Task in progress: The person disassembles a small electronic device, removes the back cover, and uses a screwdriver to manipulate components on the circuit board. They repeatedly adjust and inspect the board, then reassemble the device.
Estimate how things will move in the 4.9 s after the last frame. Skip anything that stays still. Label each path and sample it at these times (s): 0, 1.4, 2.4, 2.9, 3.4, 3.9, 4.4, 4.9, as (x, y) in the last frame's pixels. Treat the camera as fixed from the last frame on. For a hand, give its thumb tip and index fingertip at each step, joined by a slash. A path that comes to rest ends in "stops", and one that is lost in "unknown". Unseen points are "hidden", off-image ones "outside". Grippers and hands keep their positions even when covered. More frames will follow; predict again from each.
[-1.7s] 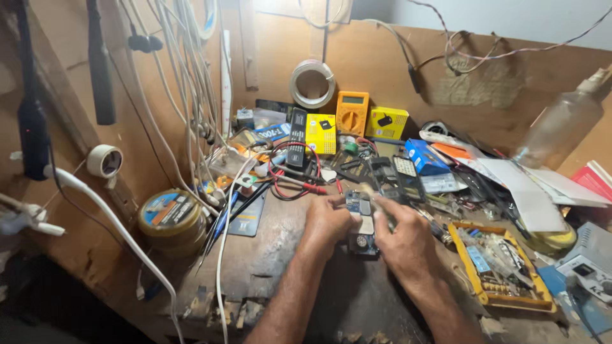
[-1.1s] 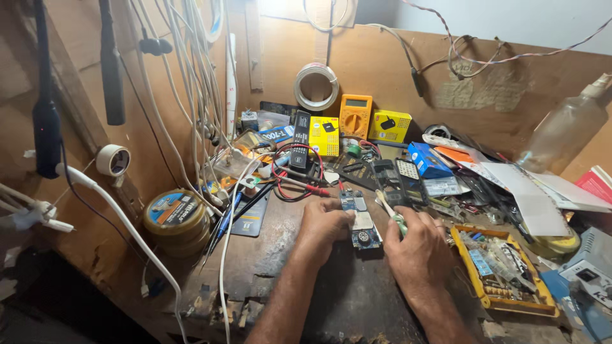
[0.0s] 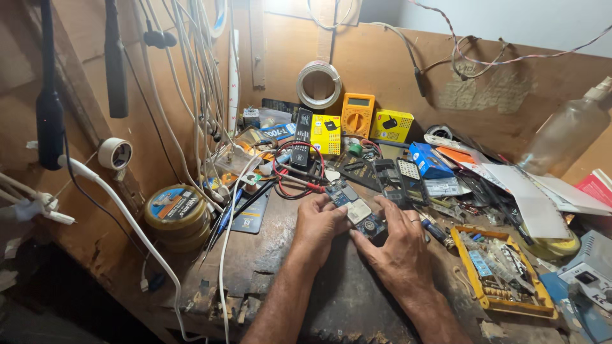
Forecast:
small phone circuit board: (356, 210) (346, 215) (349, 205) (352, 205) (348, 204) (366, 202) (374, 205) (374, 205)
left hand: (345, 207)/(348, 197) (352, 227)/(344, 204) (328, 221)/(319, 181) (328, 220)/(318, 179) (331, 217)/(317, 181) (346, 216)/(338, 186) (385, 221)/(389, 191) (380, 221)/(380, 196)
right hand: (356, 236)/(377, 198) (386, 216)/(394, 209) (386, 206)/(396, 199) (386, 206)/(396, 199) (387, 205)/(394, 199) (440, 222)/(450, 215) (597, 279)/outside outside

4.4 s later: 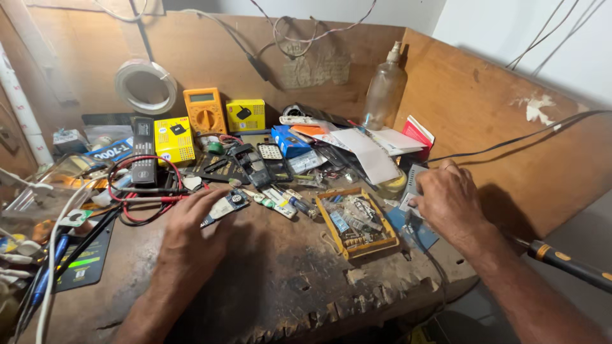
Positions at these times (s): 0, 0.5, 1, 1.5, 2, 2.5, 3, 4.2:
left hand: (232, 218)/(227, 187) (228, 219)/(221, 194) (231, 226)/(226, 202) (231, 226)/(227, 203) (231, 227)/(227, 205) (232, 228)/(227, 205) (228, 226)/(224, 205) (213, 225)/(196, 195)
right hand: (410, 204)/(421, 191) (418, 193)/(422, 189) (424, 209)/(430, 208) (424, 212)/(428, 215) (423, 213)/(429, 213) (388, 223)/(406, 222) (297, 225)/(314, 218) (239, 193)/(242, 188)

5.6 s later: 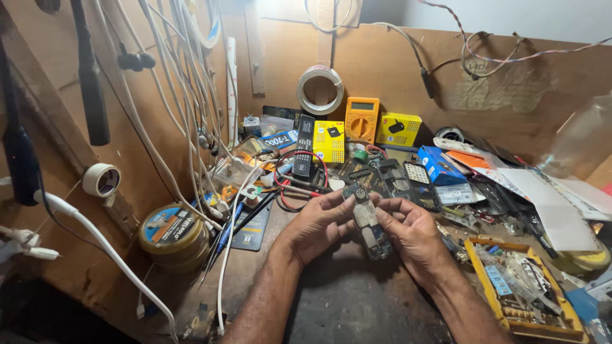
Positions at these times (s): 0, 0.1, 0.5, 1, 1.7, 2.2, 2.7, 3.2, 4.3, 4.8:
small phone circuit board: (367, 222) (368, 222) (362, 216) (357, 220) (362, 227) (358, 219) (356, 217) (357, 219) (355, 206) (355, 208)
left hand: (352, 199)/(367, 193) (349, 199)/(365, 189) (344, 195)/(357, 188) (344, 197)/(357, 194) (344, 198)/(357, 198) (342, 194)/(356, 202) (342, 193)/(356, 200) (343, 196)/(356, 201) (338, 190)/(348, 181) (345, 197)/(344, 182)
right hand: (379, 211)/(374, 205) (381, 211)/(375, 204) (382, 213)/(379, 211) (368, 221)/(367, 222) (373, 216)/(370, 225) (377, 210)/(375, 218) outside outside (362, 234)/(376, 201) (367, 238)/(380, 193)

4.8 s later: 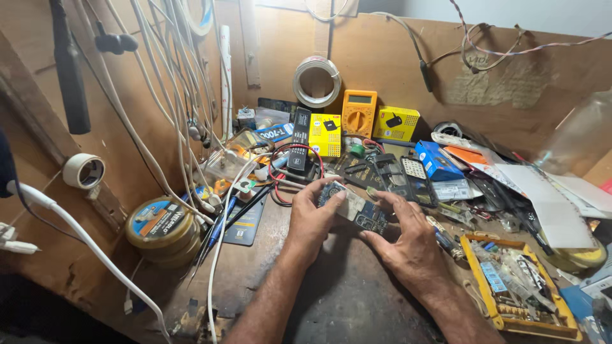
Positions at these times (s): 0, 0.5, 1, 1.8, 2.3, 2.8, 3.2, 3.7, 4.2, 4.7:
small phone circuit board: (352, 206) (353, 211) (347, 217) (350, 221) (348, 222) (348, 222) (345, 222) (340, 224) stops
green and white toothbrush: hidden hidden hidden (402, 217) (402, 217) (402, 217) (402, 217) (393, 212) (399, 209) (373, 233)
left hand: (343, 195)/(342, 179) (345, 227)/(338, 191) (339, 233)/(328, 203) (342, 233)/(335, 198) (341, 236)/(336, 199) (341, 235)/(334, 199) (342, 234)/(333, 200) (342, 235)/(332, 202) (343, 234)/(334, 211) (345, 235)/(338, 211)
right hand: (364, 237)/(378, 192) (371, 233)/(383, 190) (364, 238)/(388, 185) (456, 199)/(468, 191) (421, 204)/(429, 198) (409, 209)/(414, 203) (411, 209)/(414, 204) (394, 215)/(402, 210) (405, 203)/(410, 209) (377, 244)/(360, 211)

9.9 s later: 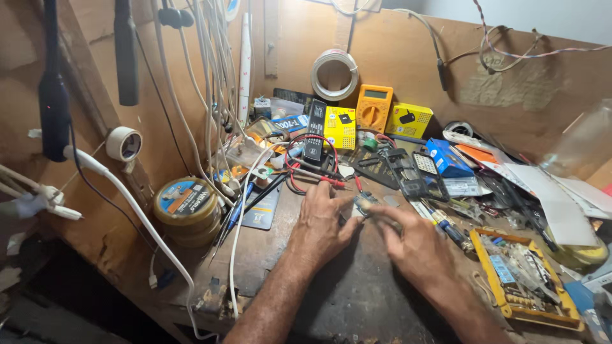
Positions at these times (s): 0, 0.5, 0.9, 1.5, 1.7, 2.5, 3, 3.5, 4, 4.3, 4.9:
green and white toothbrush: (388, 220) (394, 220) (385, 222) (404, 216) (378, 221) (402, 230) (394, 217) (382, 221) (385, 224) (384, 219) (373, 216)
right hand: (381, 223)/(373, 208) (384, 223)/(375, 207) (382, 225)/(373, 210) (394, 220)/(387, 204) (373, 225)/(366, 209) (396, 226)/(388, 209) (391, 222)/(381, 206) (380, 223)/(373, 206) (376, 221)/(371, 209) (377, 221)/(368, 207) (370, 212)/(363, 197)

